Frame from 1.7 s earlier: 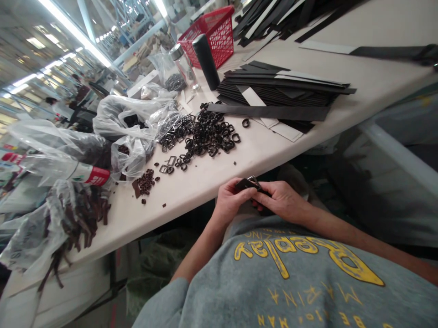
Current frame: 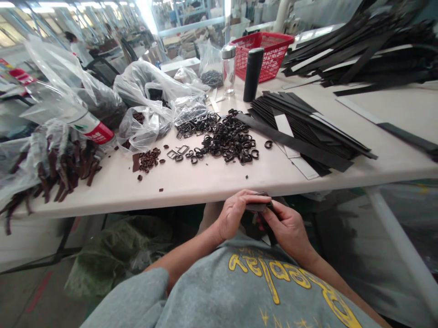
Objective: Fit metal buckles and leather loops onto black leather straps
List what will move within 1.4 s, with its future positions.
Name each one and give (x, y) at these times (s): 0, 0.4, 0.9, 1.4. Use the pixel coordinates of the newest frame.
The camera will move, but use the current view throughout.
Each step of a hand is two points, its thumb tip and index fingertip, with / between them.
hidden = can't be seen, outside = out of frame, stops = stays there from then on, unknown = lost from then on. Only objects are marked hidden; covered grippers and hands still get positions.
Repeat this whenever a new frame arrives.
black leather strap with metal buckle: (262, 208) (271, 203) (272, 218) (350, 159)
left hand: (246, 197)/(269, 199) (270, 212)/(269, 193) (263, 217)/(264, 217) (270, 222)/(270, 229)
right hand: (260, 206)/(257, 213) (271, 206)/(273, 214) (276, 221)/(284, 231) (278, 201)/(276, 210)

